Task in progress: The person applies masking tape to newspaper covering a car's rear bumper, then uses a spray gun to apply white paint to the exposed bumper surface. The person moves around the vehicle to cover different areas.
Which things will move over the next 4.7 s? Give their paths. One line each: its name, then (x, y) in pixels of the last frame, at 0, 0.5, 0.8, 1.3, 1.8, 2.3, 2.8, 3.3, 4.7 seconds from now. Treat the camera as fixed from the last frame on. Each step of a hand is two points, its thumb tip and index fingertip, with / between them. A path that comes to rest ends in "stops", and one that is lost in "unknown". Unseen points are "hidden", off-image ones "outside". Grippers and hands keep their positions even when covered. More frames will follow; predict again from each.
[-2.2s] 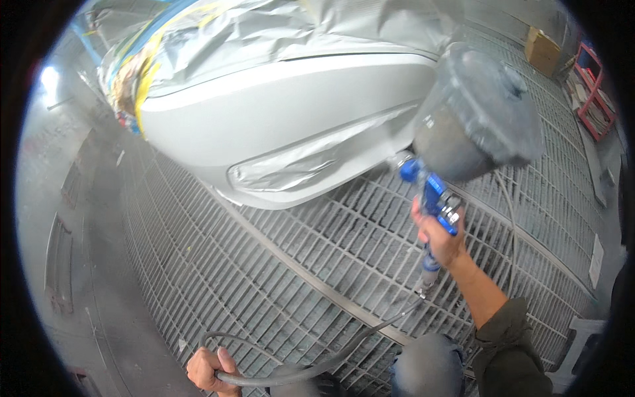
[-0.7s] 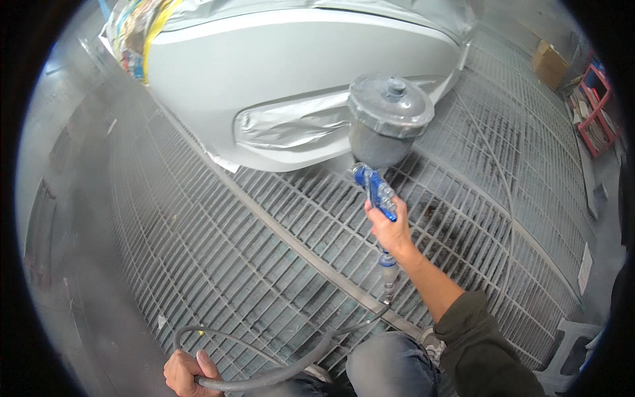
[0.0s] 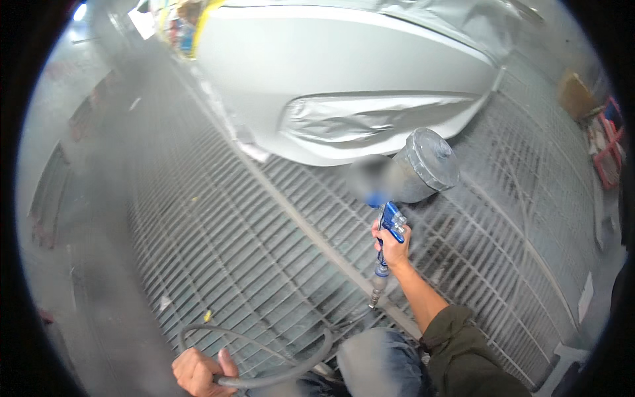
blue spray gun with grey paint cup: (397, 197) (499, 157) (477, 180) (407, 195) (405, 205) (405, 218) (351, 192) (341, 172) (420, 81)
grey air hose: (283, 376) (358, 348) (319, 354) (231, 333) (216, 329) (214, 335) (205, 328) (205, 329) (252, 342)
left hand: (217, 349)/(213, 373) (289, 339)/(279, 366) (243, 328)/(239, 357) (160, 318)/(166, 340) (153, 331)/(160, 348) (154, 340)/(160, 355) (148, 326)/(154, 342) (141, 322)/(148, 338) (151, 285)/(162, 308)
right hand: (376, 229)/(374, 226) (480, 177)/(479, 171) (460, 190)/(458, 192) (387, 228)/(384, 225) (379, 231)/(382, 227) (374, 238)/(376, 232) (321, 224)/(329, 217) (310, 206)/(316, 203) (399, 157)/(388, 144)

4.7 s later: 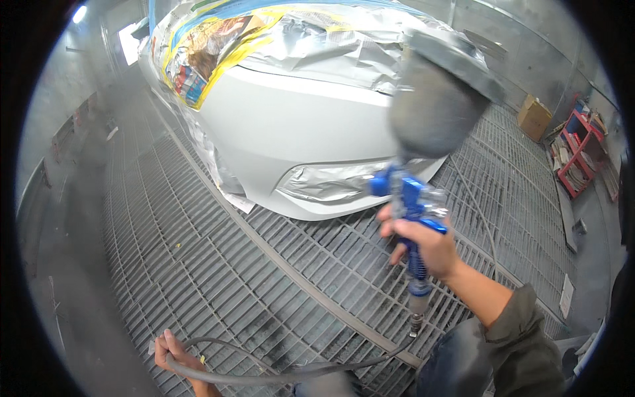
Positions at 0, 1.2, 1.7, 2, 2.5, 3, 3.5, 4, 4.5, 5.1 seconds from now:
blue spray gun with grey paint cup: (415, 164) (467, 81) (532, 103) (540, 107) (569, 118) hidden hidden hidden (599, 96) (571, 72)
grey air hose: (268, 379) outside outside hidden hidden hidden hidden hidden (571, 210) (547, 162)
right hand: (399, 222)/(389, 211) (469, 106)/(470, 111) (528, 126)/(522, 125) (552, 162)/(537, 160) (601, 206)/(584, 209) unknown

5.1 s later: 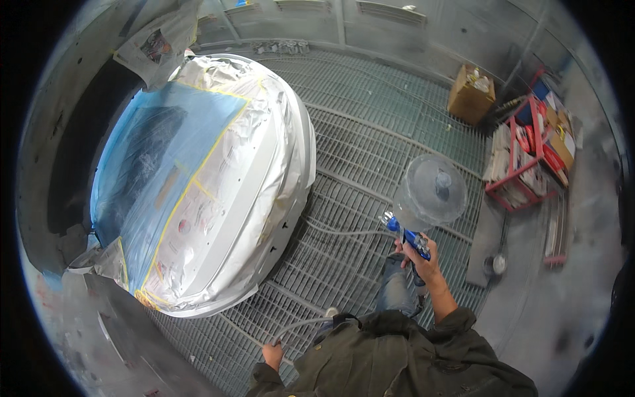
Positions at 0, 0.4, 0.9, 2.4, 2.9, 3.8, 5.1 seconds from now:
blue spray gun with grey paint cup: (410, 219) (458, 103) (439, 57) outside outside (220, 8) (200, 12)
grey air hose: (298, 324) (343, 300) (372, 249) (370, 89) (326, 69) (301, 44) (267, 44)
left hand: (279, 340)/(276, 345) (332, 316)/(328, 330) (385, 264)/(380, 282) (396, 79)/(403, 83) (356, 57)/(362, 57) (315, 38)/(318, 35) (286, 31)/(291, 32)
right hand: (405, 243)/(402, 234) (450, 140)/(444, 138) (440, 91)/(432, 87) outside outside (232, 16)/(230, 20) (208, 22)/(205, 25)

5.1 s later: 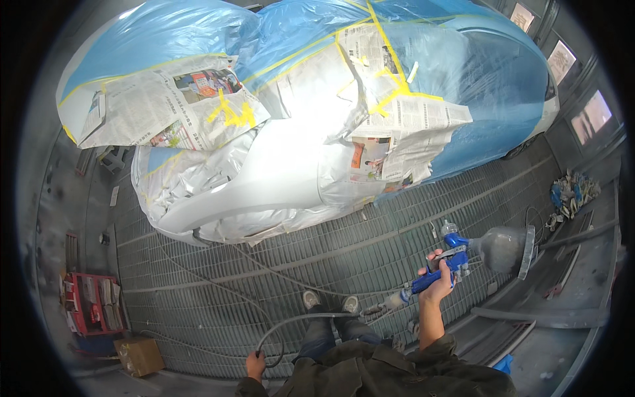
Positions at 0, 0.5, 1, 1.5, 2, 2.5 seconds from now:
blue spray gun with grey paint cup: (470, 248) (356, 272) (357, 239) (276, 248) stops
grey air hose: (293, 319) (304, 347) (292, 312) (302, 288) (294, 286) (251, 259)
left hand: (263, 353)/(260, 355) (271, 364)/(265, 366) (273, 334)/(267, 334) (298, 311)/(295, 308) (282, 318)/(283, 318) (272, 294)/(275, 294)
right hand: (442, 261)/(443, 251) (354, 293)/(353, 279) (364, 255)/(368, 247) (290, 252)/(291, 247) (286, 253)/(286, 249) (300, 249)/(299, 243)

